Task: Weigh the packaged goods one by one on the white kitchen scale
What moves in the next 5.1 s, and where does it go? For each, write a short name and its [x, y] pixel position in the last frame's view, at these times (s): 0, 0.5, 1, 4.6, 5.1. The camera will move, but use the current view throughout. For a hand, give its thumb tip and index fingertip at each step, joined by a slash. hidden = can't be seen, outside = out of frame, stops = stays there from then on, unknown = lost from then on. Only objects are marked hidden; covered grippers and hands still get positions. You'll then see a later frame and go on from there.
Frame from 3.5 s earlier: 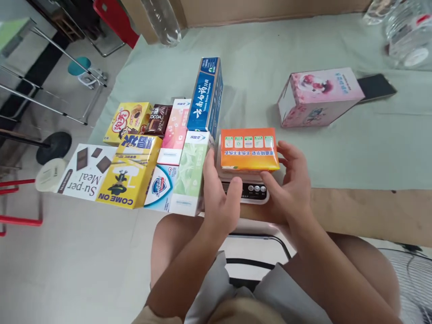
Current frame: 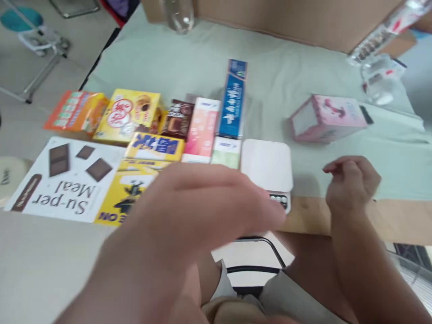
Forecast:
pink floral box: [327, 120] [313, 116] [316, 105] [127, 97] [127, 97]
yellow COME ON box: [140, 173] [140, 173] [140, 173] [157, 176] [121, 187]
right hand: [336, 161]/[331, 165] [326, 141]/[349, 122] [340, 137]/[365, 109] [160, 226]/[147, 200] outside

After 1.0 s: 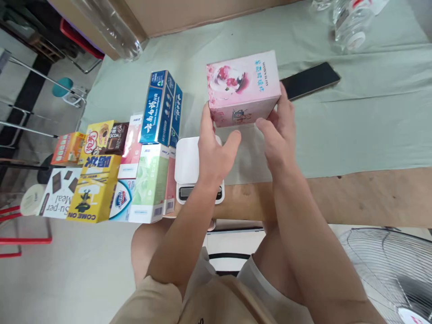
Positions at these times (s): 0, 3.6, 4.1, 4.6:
pink floral box: [243, 88] [90, 132] stops
yellow COME ON box: [95, 188] [101, 189] [22, 205] [324, 206]
left hand: [236, 133]/[222, 99] [42, 198]/[60, 200] unknown
right hand: [257, 120]/[273, 82] [104, 225]/[92, 208] [20, 291]/outside [310, 282]/[359, 296]

